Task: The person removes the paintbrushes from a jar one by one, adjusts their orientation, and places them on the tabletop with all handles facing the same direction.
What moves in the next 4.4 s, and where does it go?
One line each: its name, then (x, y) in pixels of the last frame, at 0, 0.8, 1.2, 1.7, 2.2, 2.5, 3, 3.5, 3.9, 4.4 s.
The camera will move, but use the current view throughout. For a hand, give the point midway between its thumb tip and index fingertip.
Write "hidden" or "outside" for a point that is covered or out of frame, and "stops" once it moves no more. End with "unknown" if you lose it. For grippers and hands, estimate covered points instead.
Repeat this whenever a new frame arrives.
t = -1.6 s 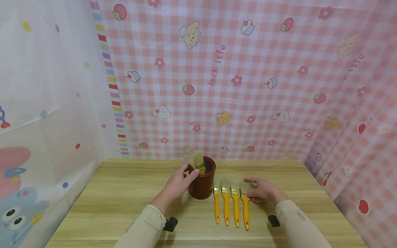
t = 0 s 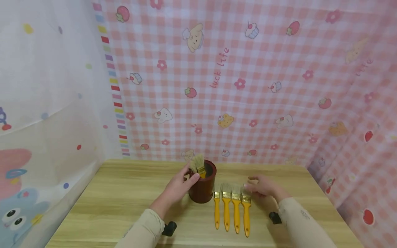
wide yellow-handled paintbrush: (202, 171) (202, 171) (200, 168) (213, 140) (262, 154) (271, 188) (261, 208) (257, 210) stops
right hand: (242, 178) (199, 153) (197, 159) (216, 129) (262, 139) (265, 168) (255, 187) (252, 190) stops

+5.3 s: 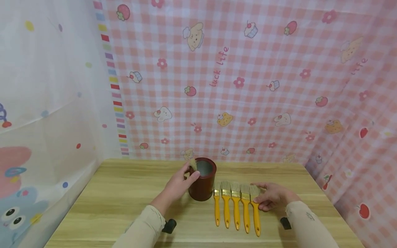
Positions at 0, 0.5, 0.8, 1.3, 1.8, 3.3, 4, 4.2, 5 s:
narrow yellow-handled paintbrush: (194, 166) (194, 166) (194, 166) (194, 166) (194, 166) (195, 166) (200, 164) (205, 163) (254, 157)
right hand: (249, 189) (249, 189) (249, 190) (249, 189) (250, 185) (193, 160) (194, 157) (199, 149) (253, 140)

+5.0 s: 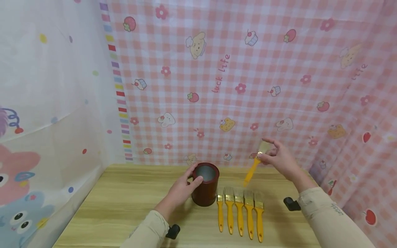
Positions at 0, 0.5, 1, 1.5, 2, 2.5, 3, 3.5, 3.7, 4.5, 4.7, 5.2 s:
narrow yellow-handled paintbrush: (257, 161) (284, 194) (283, 208) (278, 215) (273, 216) (268, 215) stops
right hand: (256, 145) (279, 174) (276, 187) (271, 193) (265, 195) (260, 195) stops

